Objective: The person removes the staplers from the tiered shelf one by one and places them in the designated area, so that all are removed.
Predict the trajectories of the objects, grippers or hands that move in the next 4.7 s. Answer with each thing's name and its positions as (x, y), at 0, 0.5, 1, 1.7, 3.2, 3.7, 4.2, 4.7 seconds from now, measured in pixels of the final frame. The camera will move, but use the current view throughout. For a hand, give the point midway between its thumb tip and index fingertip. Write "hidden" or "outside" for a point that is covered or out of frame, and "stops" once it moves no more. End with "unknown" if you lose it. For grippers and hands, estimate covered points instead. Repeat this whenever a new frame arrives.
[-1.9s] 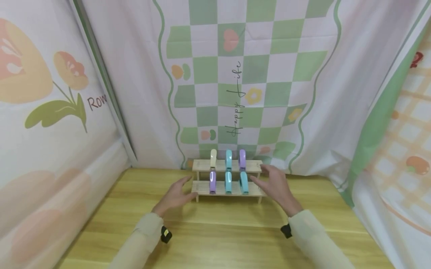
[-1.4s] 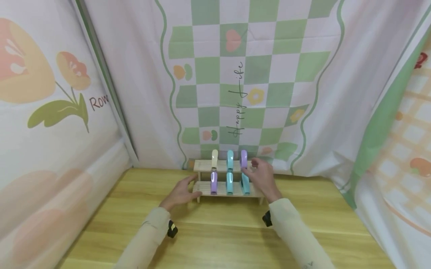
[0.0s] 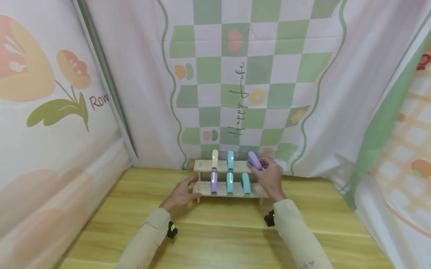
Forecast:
purple stapler: (255, 161) (278, 164) (286, 176) (281, 181) (281, 185) stops
light blue stapler: (230, 159) (230, 159) (230, 159) (230, 159) (230, 159) (231, 157) (231, 158) (257, 159)
right hand: (262, 164) (286, 167) (294, 179) (289, 185) (250, 160) (239, 157) (239, 158) (265, 159)

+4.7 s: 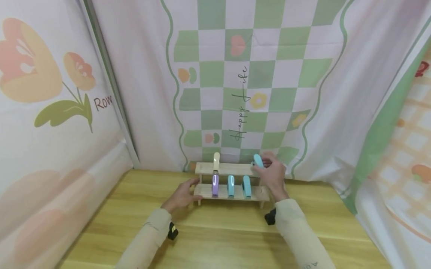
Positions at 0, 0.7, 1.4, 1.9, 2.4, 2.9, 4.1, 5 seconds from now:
light blue stapler: (258, 161) (299, 174) (301, 188) stops
cream stapler: (216, 161) (216, 161) (216, 161) (216, 161) (216, 161) (216, 161) (217, 159) (242, 157)
right hand: (266, 162) (308, 175) (311, 186) (310, 188) (308, 174) (277, 161) (224, 160) (250, 159)

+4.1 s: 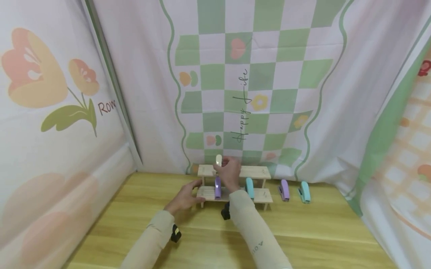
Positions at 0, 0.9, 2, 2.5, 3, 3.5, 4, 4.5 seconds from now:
cream stapler: (219, 161) (244, 159) (321, 174) (323, 187) (321, 192) stops
right hand: (226, 162) (252, 161) (331, 175) (334, 187) (332, 192) (331, 190) (315, 178) (279, 181)

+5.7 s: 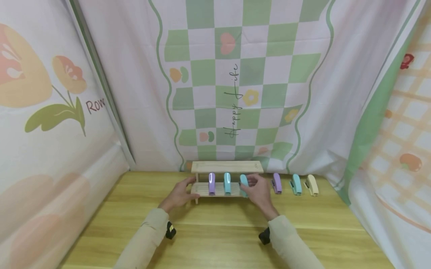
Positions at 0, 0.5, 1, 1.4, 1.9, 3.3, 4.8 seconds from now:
light blue stapler: (244, 184) (261, 190) (280, 196) (285, 201) stops
light blue stapler: (228, 183) (228, 183) (228, 183) (228, 183) (228, 183) (228, 183) (262, 198)
right hand: (252, 182) (270, 186) (290, 194) (294, 197) (294, 198) (243, 183) (270, 193)

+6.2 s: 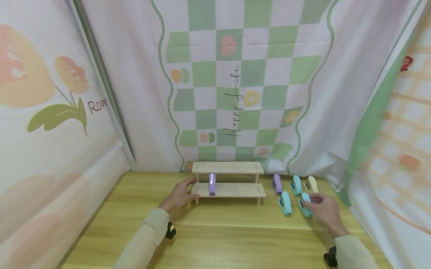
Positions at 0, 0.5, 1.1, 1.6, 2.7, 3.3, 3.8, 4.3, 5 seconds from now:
purple stapler: (212, 184) (212, 184) (212, 184) (212, 184) (212, 183) (223, 193) (254, 208) (304, 218) (326, 205)
right hand: (316, 199) (315, 198) (296, 187) (257, 182) (220, 181) (230, 190) (261, 206) (311, 214) (334, 199)

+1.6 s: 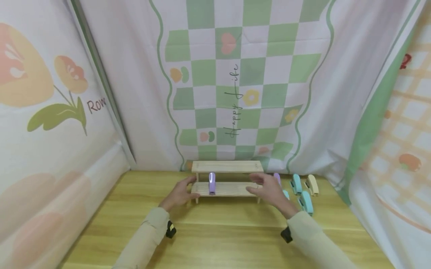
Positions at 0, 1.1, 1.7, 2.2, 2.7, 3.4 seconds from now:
purple stapler: (212, 183) (212, 182) (223, 192) (254, 207) (304, 216) (326, 203)
right hand: (257, 181) (220, 180) (230, 189) (261, 205) (311, 213) (334, 198)

